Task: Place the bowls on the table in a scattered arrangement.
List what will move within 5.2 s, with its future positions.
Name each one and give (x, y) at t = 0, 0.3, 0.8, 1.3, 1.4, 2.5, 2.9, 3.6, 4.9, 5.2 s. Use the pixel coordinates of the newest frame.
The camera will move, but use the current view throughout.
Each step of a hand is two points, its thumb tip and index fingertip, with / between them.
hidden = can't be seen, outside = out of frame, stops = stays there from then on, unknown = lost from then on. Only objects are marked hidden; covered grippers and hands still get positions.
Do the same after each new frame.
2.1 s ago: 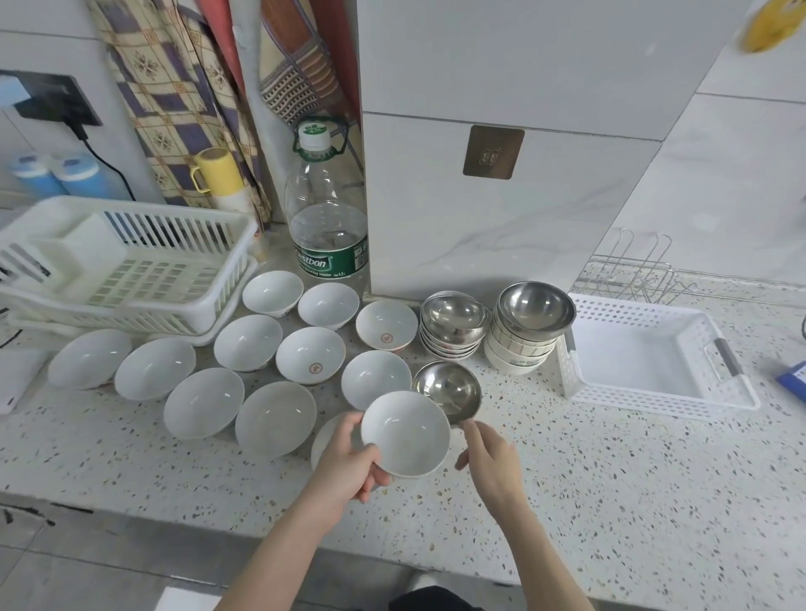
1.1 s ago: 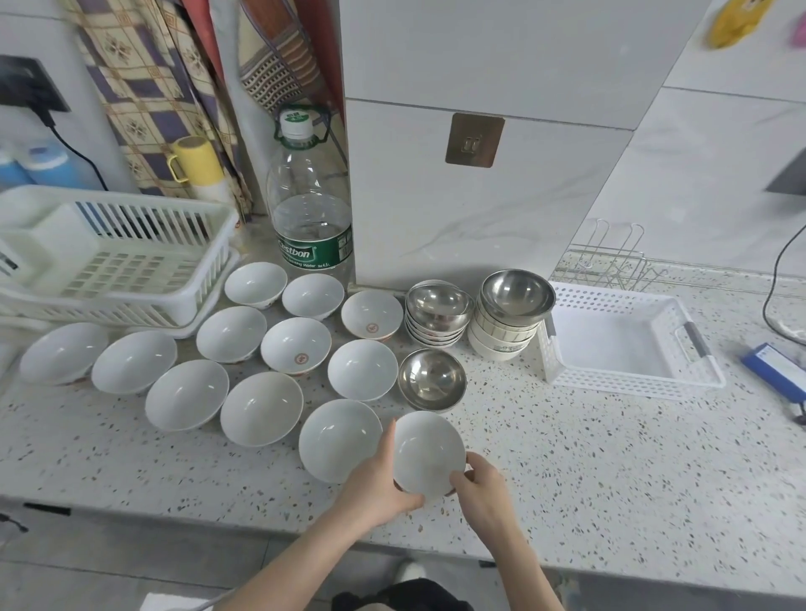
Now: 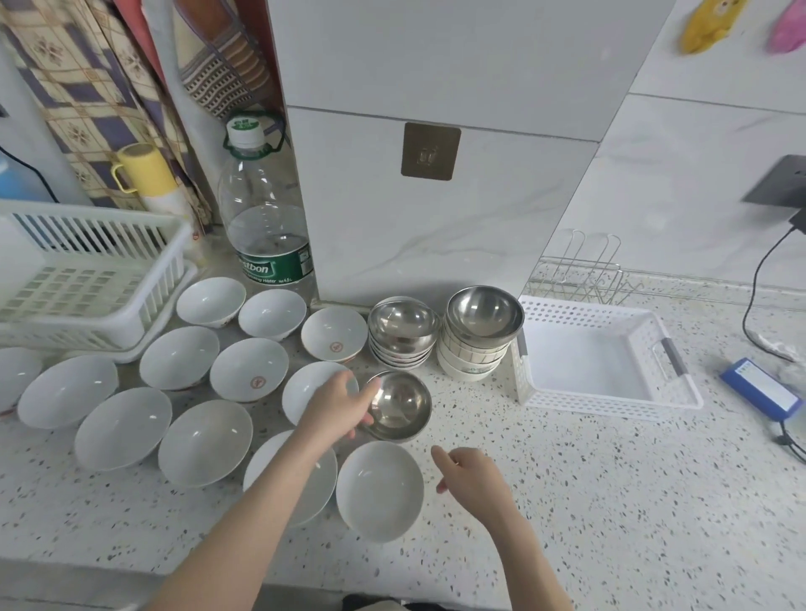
stainless steel bowl: (403, 324) (404, 321) (398, 310) (336, 329) (334, 334) (341, 350) (400, 383) (470, 412) stops
white ceramic bowl: hidden hidden (416, 336) (404, 322) (403, 324) (438, 353) (502, 421) (557, 447) (540, 449) (544, 453)
left hand: (377, 379)/(350, 367) (391, 320)/(362, 317) (377, 318)/(369, 304) (321, 337)/(326, 341) (317, 344)/(322, 346) (321, 368)/(331, 370) (379, 397)/(377, 382) (454, 420)/(435, 387) (435, 420)/(431, 440) (441, 424)/(436, 449)
right hand: (436, 446)/(454, 483) (444, 395)/(440, 417) (433, 369)/(433, 389) (420, 349)/(413, 357) (421, 349)/(417, 350) (460, 393)/(448, 379) (515, 467)/(503, 452) (559, 497)/(553, 482) (542, 495)/(535, 476) (547, 501)/(540, 482)

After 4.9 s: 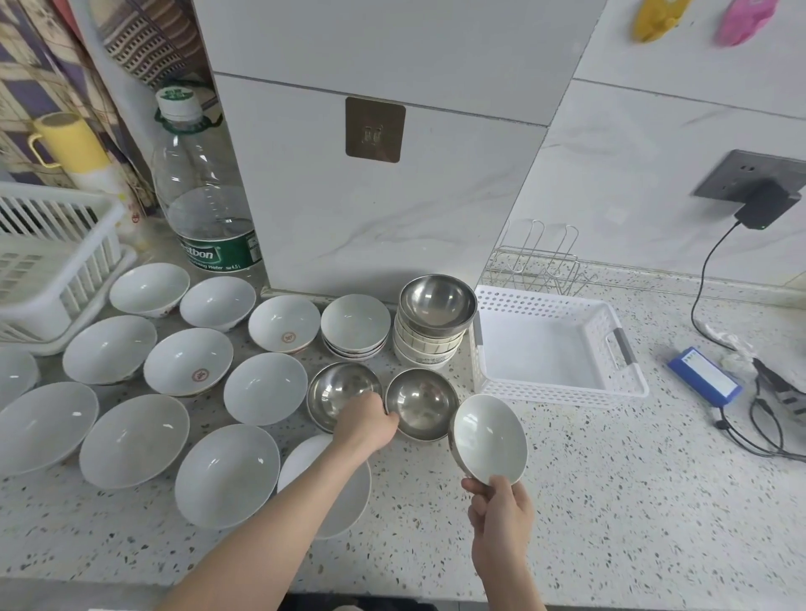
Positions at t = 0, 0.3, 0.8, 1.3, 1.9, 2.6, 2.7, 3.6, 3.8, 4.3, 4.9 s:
white ceramic bowl: (489, 440) (492, 444) (475, 481) (429, 494) (420, 491) stops
small white ceramic bowl: (355, 322) (355, 322) (355, 322) (355, 322) (355, 322) (355, 322) (355, 322) (356, 320) (356, 320) (347, 313) (258, 323)
bluish-white ceramic bowl: hidden hidden hidden hidden hidden hidden hidden hidden hidden (370, 335) (354, 324)
left hand: (387, 412)/(380, 433) (392, 417)/(384, 442) (370, 434)/(374, 448) (387, 465)/(384, 451) (360, 461)/(385, 437) (355, 430)/(371, 418) (349, 415)/(363, 401) (323, 336)/(334, 310) (326, 333)/(339, 311) (316, 324)/(324, 294) (235, 359)/(233, 331)
right hand: (489, 486)/(483, 467) (494, 491)/(488, 473) (489, 530)/(479, 507) (456, 535)/(444, 507) (441, 524)/(435, 498) (488, 460)/(479, 474) (490, 447)/(481, 447) (417, 389)/(404, 382) (413, 388)/(400, 382) (396, 373)/(381, 371) (384, 350)/(378, 360)

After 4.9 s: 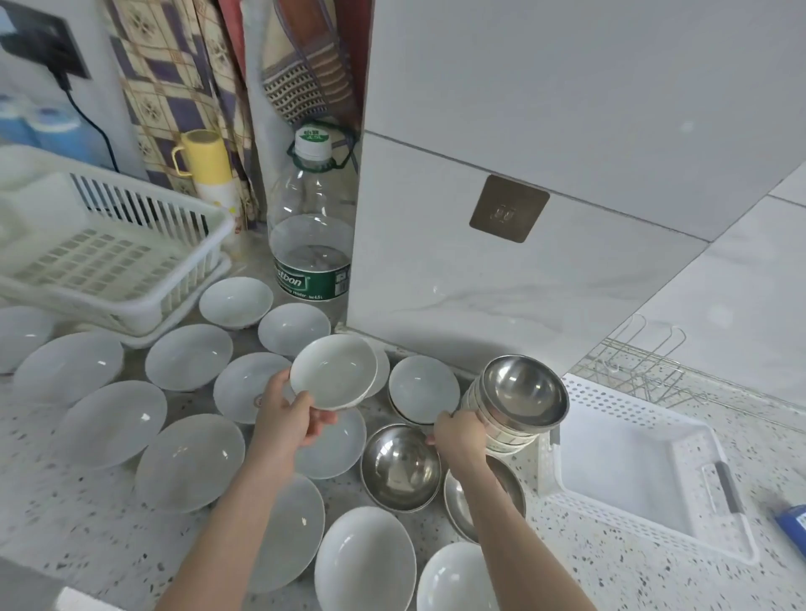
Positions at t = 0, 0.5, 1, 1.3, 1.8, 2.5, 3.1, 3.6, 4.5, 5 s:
small white ceramic bowl: (334, 370) (320, 391) (308, 411) (305, 454) (302, 557) (454, 574) (528, 555) (517, 523) (583, 607) outside
bluish-white ceramic bowl: (423, 387) (423, 389) (423, 387) (416, 450) outside (605, 605) (590, 570) (574, 553) (563, 540) (563, 540)
left hand: (303, 402)/(307, 372) (289, 424)/(296, 393) (277, 446)/(286, 415) (265, 487)/(283, 443) (260, 584)/(279, 521) (400, 583)/(416, 531) (477, 571)/(489, 523) (472, 540)/(478, 491) (527, 602)/(539, 546) outside/(563, 609)
right hand: (449, 423)/(440, 430) (444, 413)/(438, 420) (447, 419)/(436, 432) (444, 497)/(435, 519) outside outside outside (604, 593)/(585, 587) (638, 594)/(620, 602) outside

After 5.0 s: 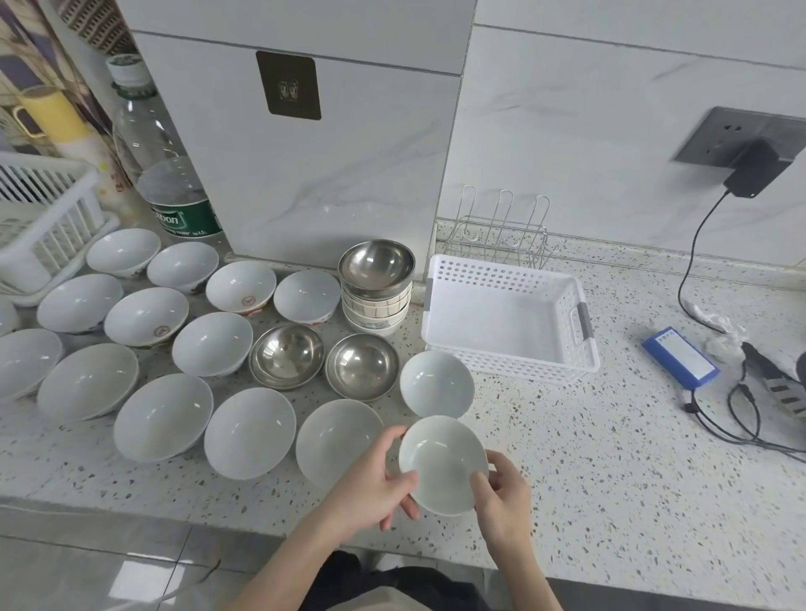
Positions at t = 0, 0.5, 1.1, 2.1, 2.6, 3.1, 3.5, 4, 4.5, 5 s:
small white ceramic bowl: (443, 465) (428, 469) (429, 467) stops
stainless steel bowl: (377, 266) (377, 266) (377, 266) (378, 268) (360, 246) (289, 271) (264, 291) (259, 306) (345, 340) (497, 411)
cream patterned bowl: (375, 297) (375, 297) (375, 297) (375, 297) (375, 297) (380, 275) (381, 275) (375, 274) (465, 296) (596, 413)
left hand: (419, 472)/(416, 425) (425, 513)/(402, 423) (424, 510)/(399, 424) (358, 275)/(338, 259) (334, 264)/(322, 232) (273, 292)/(275, 284) (246, 308)/(248, 290) (238, 325)/(243, 309) (325, 364)/(324, 339) (480, 419)/(474, 381)
right hand: (474, 478)/(465, 460) (454, 479)/(453, 461) (458, 484)/(455, 458) (421, 334)/(417, 324) (416, 317)/(418, 307) (397, 291)/(419, 267) (408, 291)/(414, 269) (404, 274)/(404, 256) (491, 332)/(479, 308) (617, 455)/(612, 424)

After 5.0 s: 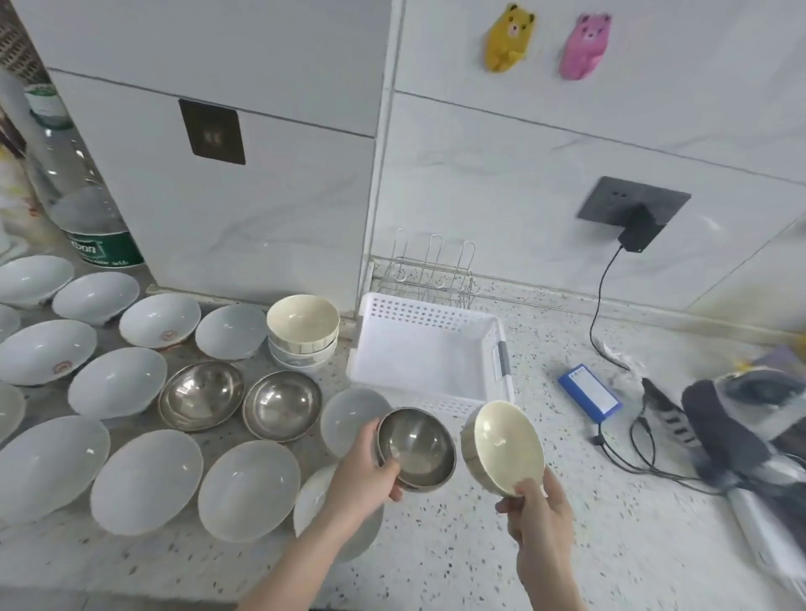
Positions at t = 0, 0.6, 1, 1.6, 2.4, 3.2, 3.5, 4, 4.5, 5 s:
stainless steel bowl: (416, 448) (443, 437) (442, 438) stops
cream patterned bowl: (504, 448) (521, 480) (514, 485) (482, 512) (429, 521) stops
left hand: (395, 458)/(392, 419) (425, 445)/(421, 414) (441, 447)/(412, 422) (401, 463)/(393, 440) (367, 465)/(373, 461) (337, 449)/(341, 449) (305, 403)/(296, 397) (289, 332)/(277, 332) (283, 340)/(291, 315) (274, 341)/(289, 318)
right hand: (522, 490)/(520, 459) (542, 516)/(546, 477) (537, 522)/(536, 477) (509, 547)/(504, 497) (460, 547)/(459, 497) (475, 469)/(466, 453) (476, 456)/(471, 446) (391, 423)/(379, 412) (383, 453)/(371, 442) (372, 447)/(361, 432)

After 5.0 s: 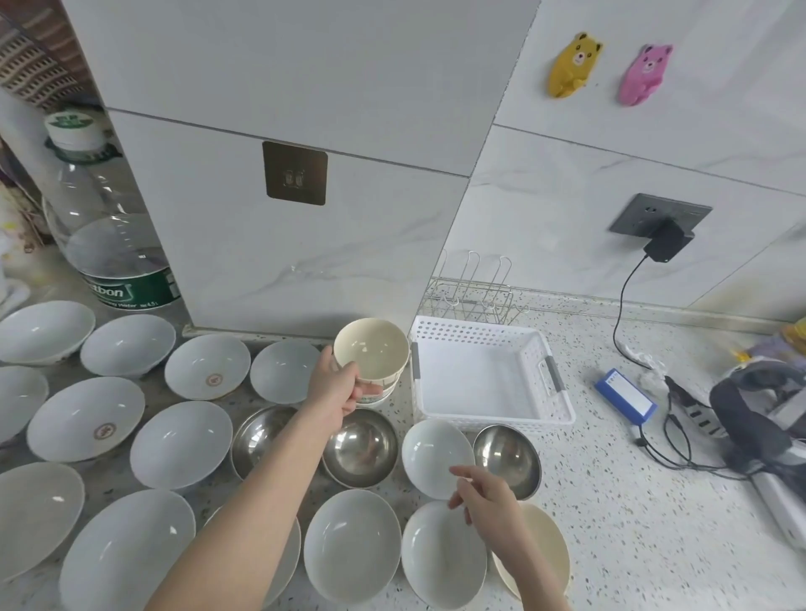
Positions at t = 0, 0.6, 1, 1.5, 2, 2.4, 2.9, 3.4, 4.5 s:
cream patterned bowl: (371, 350) (288, 383) (261, 397) (312, 417) (446, 435) (495, 468) (516, 487) (533, 501) (611, 549)
small ivory bowl: (380, 385) (380, 385) (365, 367) (415, 365) (598, 447) (599, 472) (590, 468) stops
left hand: (345, 383)/(353, 355) (281, 423)/(280, 400) (250, 440)/(250, 413) (295, 456)/(298, 417) (430, 475)/(429, 429) (485, 511)/(476, 463) (504, 532)/(497, 484) (516, 550)/(507, 490) (596, 574)/(577, 508)
right hand: (463, 484)/(449, 470) (400, 378)/(407, 378) (392, 391)/(386, 373) (436, 409)/(426, 390) (603, 489)/(605, 456) (613, 507)/(615, 467) (602, 499)/(597, 458) (594, 484)/(601, 463) (629, 550)/(647, 578)

